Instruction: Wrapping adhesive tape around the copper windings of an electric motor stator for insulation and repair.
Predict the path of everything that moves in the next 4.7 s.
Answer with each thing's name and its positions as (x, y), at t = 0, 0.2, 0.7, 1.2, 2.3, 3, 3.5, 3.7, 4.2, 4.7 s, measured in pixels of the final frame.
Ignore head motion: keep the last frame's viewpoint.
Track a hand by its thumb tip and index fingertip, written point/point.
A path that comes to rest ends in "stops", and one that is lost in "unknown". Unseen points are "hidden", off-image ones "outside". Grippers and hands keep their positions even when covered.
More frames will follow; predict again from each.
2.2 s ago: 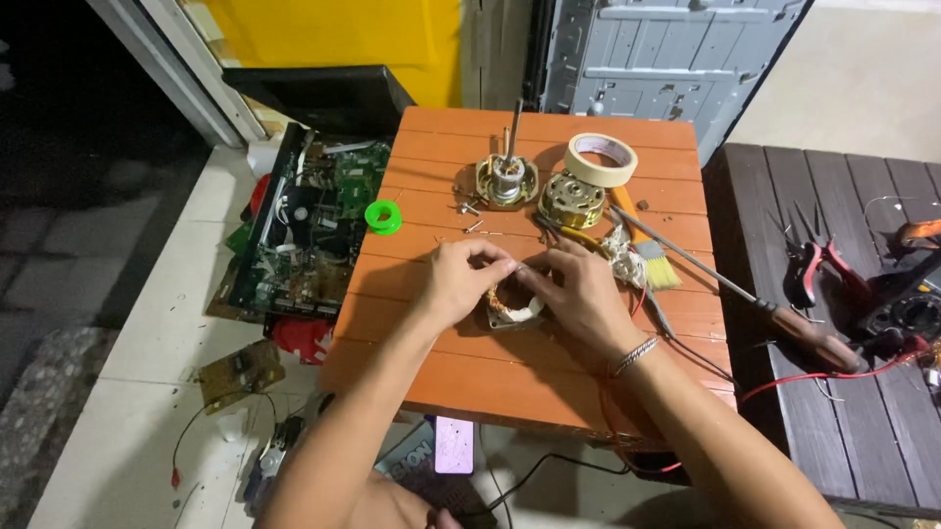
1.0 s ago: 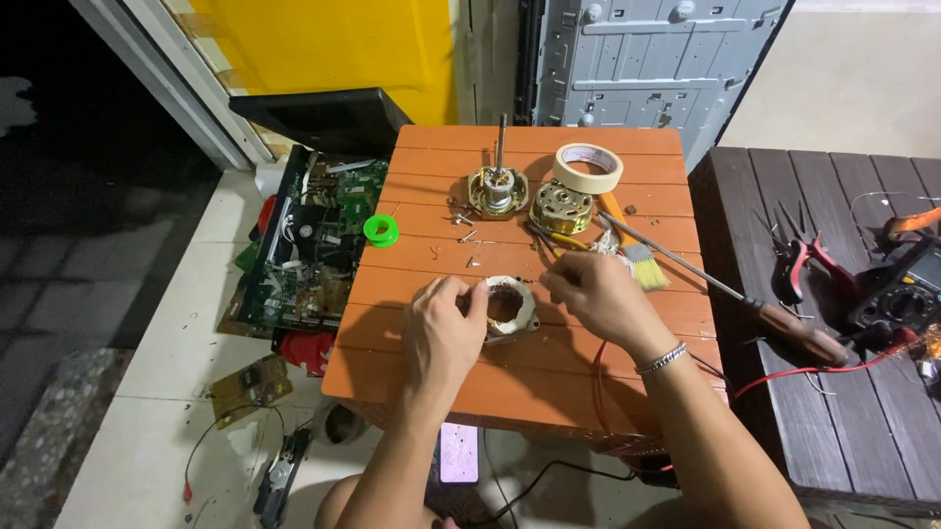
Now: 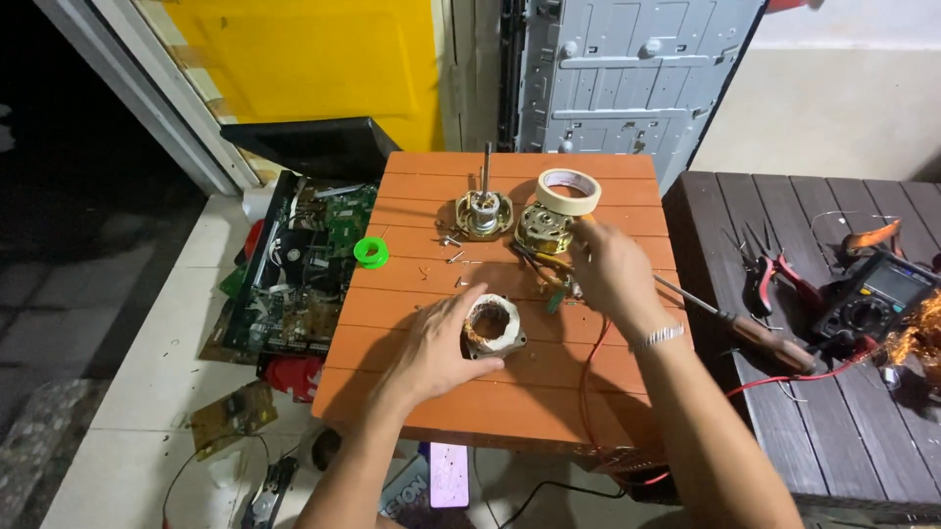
roll of masking tape: (568, 191) (568, 191) (536, 226) (530, 212) (519, 214) (511, 210) (512, 209) (512, 207) (517, 208) (521, 211)
left hand: (497, 364)/(483, 283) (511, 344)/(475, 283) (516, 269)/(511, 213) (531, 256)/(523, 255) (528, 252)/(524, 249) (520, 257)/(519, 245) (513, 256)/(521, 244) (514, 254)/(520, 241) (527, 253)/(522, 252) (529, 257)/(522, 253)
right hand: (573, 247)/(572, 236) (559, 222)/(572, 199) (550, 253)/(552, 233) (541, 248)/(561, 206) (567, 227)/(562, 227) (535, 234)/(549, 210) (535, 232)/(549, 202) (538, 232)/(540, 224) (534, 243)/(557, 198) (535, 248)/(545, 230)

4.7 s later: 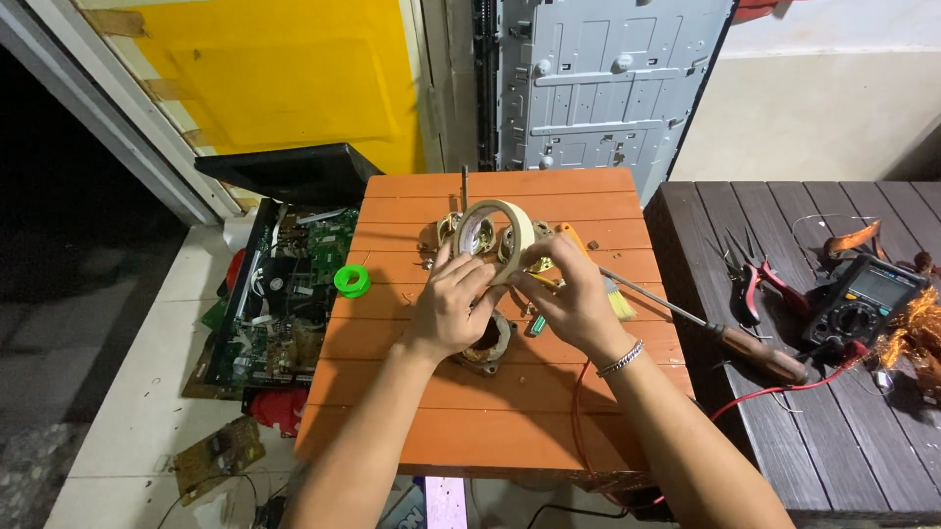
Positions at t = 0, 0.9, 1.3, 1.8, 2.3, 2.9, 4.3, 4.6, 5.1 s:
roll of masking tape: (493, 242) (492, 246) (497, 247) (491, 247) (480, 243) (471, 247) (464, 248) (487, 250) (552, 229)
torn strip of masking tape: hidden hidden hidden hidden hidden hidden hidden (546, 254) (721, 230)
left hand: (508, 284)/(501, 280) (512, 291)/(505, 277) (503, 288)/(500, 279) (506, 287)/(498, 276) (494, 274)/(484, 269) (507, 271)/(485, 263) (496, 275)/(481, 274) (527, 270)/(504, 277) (582, 247)/(566, 244)
right hand: (512, 276)/(521, 257) (535, 248)/(536, 241) (544, 245)/(547, 250) (533, 246)/(538, 244) (531, 262)/(530, 267) (517, 266)/(547, 254) (529, 263)/(513, 258) (523, 266)/(536, 266) (711, 225)/(726, 223)

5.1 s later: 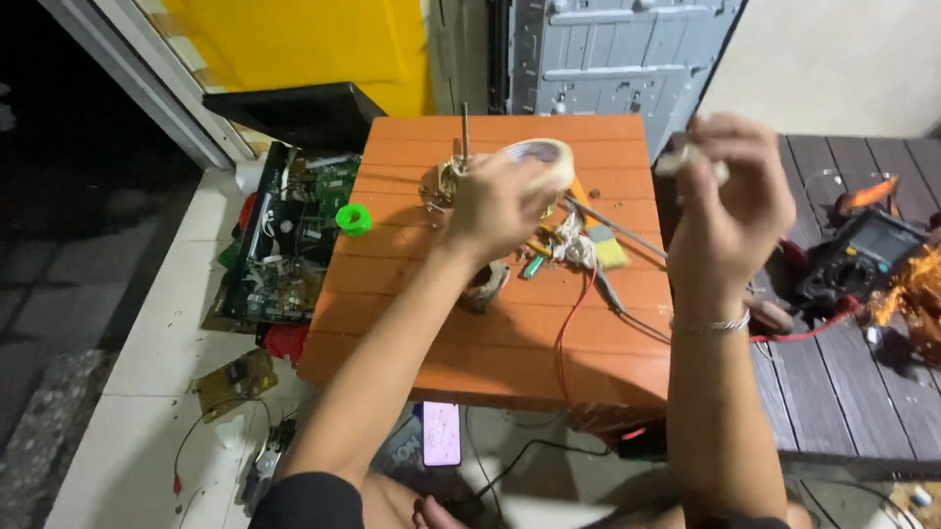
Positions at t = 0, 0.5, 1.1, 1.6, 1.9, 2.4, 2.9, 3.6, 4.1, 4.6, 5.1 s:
motor stator with copper windings: (485, 282) (485, 282) (485, 282) (485, 282) (474, 271) (482, 263) (481, 264) stops
roll of masking tape: (535, 166) (532, 205) (524, 198) stops
torn strip of masking tape: (691, 165) (594, 223) (459, 278) (459, 283) (482, 284) (481, 283) (484, 285) (485, 281) stops
left hand: (561, 184)/(551, 184) (548, 216)/(534, 222) (447, 278)/(450, 280) (438, 280)/(434, 244) (461, 303)/(470, 270) (480, 296)/(475, 269) (466, 282)/(466, 280) (465, 288)/(462, 283) (468, 285)/(463, 284) (462, 281)/(456, 281) (456, 282)/(457, 263)
right hand: (683, 160)/(696, 156) (591, 243)/(596, 207) (477, 281)/(465, 242) (476, 288)/(469, 279) (502, 283)/(502, 275) (492, 287)/(492, 276) (503, 289)/(495, 262) (506, 270)/(501, 258) (511, 270)/(507, 250) (503, 258)/(504, 250) (518, 235)/(515, 217)

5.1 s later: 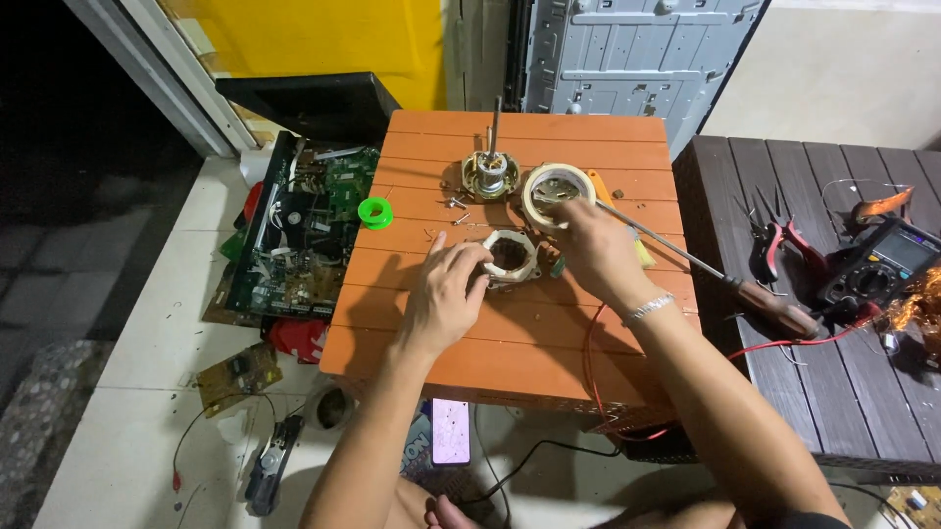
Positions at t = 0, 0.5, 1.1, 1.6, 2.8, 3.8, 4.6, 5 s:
left hand: (487, 279)/(490, 261) (509, 285)/(501, 252) (493, 279)/(495, 256) (484, 252)/(490, 246) (501, 263)/(498, 240) (487, 227)/(493, 229) (495, 236)/(497, 228) (526, 249)/(500, 204)
right hand: (551, 234)/(549, 216) (543, 271)/(544, 259) (549, 256)/(543, 246) (537, 250)/(542, 248) (553, 252)/(547, 234) (516, 237)/(525, 238) (516, 244)/(526, 227) (530, 242)/(528, 201)

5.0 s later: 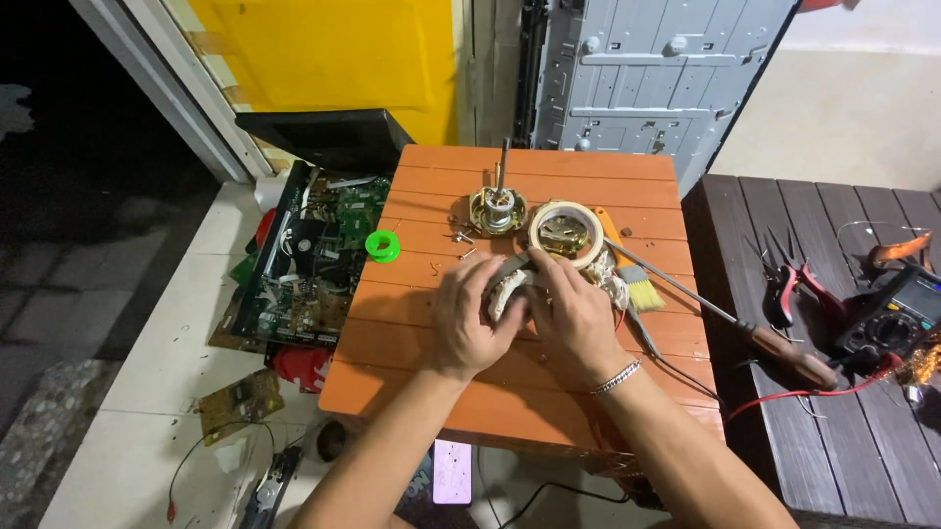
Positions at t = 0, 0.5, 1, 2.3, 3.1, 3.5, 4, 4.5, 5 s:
motor stator with copper windings: (507, 289) (505, 297) (493, 277) (498, 277) (468, 270) (481, 271) (495, 273) (480, 276) (496, 302)
roll of masking tape: (565, 234) (565, 234) (565, 234) (565, 234) (565, 234) (565, 234) (565, 234) (565, 234) (563, 255)
left hand: (526, 296)/(500, 252) (504, 266)/(519, 251) (454, 251)/(483, 237) (466, 251)/(487, 235) (411, 235)/(470, 243) (430, 233)/(483, 242) (452, 248)/(499, 248) (471, 249)/(470, 251) (514, 322)/(495, 267)
right hand: (532, 287)/(529, 247) (513, 279)/(506, 270) (513, 274)/(519, 264) (509, 275)/(522, 266) (497, 294)/(494, 243) (486, 296)/(505, 247) (494, 291)/(497, 279) (584, 240)/(589, 218) (592, 255)/(601, 255)

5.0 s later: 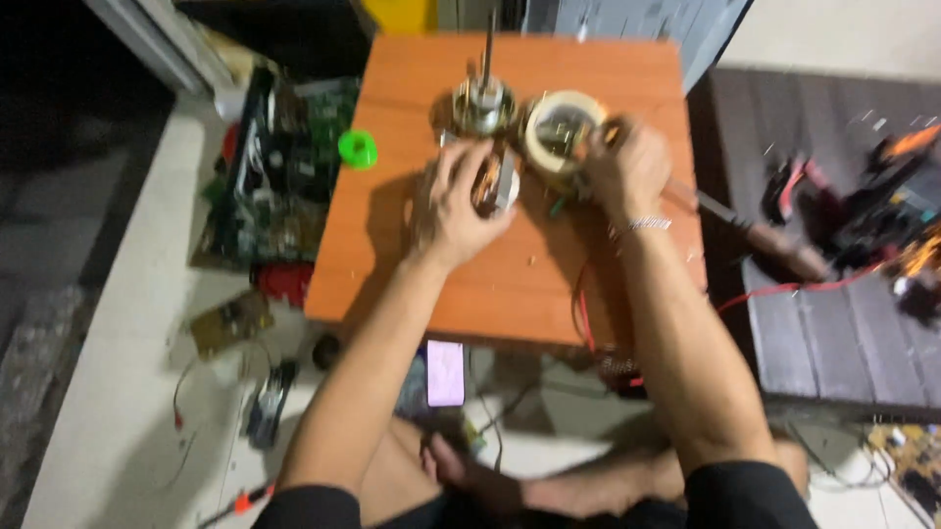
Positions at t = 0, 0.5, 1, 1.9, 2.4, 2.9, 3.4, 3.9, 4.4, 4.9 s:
motor stator with copper windings: (494, 181) (502, 180) (510, 179) (532, 176) stops
roll of masking tape: (566, 132) (551, 125) (558, 103) (537, 95) (534, 116) (523, 107) (516, 108) (499, 93) (490, 96) (498, 98)
left hand: (512, 207)/(492, 142) (517, 219)/(506, 159) (552, 146)/(558, 134) (545, 149)/(544, 137) (536, 164)/(539, 152) (532, 152)/(536, 138) (524, 139)/(517, 130) (548, 128)/(521, 120) (537, 131)/(515, 121) (526, 130)/(518, 122)
right hand: (598, 133)/(608, 132) (588, 110)/(592, 109) (590, 93)/(598, 90) (585, 99)/(590, 80) (586, 112)/(587, 118) (557, 125)/(579, 94) (579, 116)/(575, 125) (573, 120)/(603, 119) (560, 125)/(571, 116) (575, 128)/(566, 115)

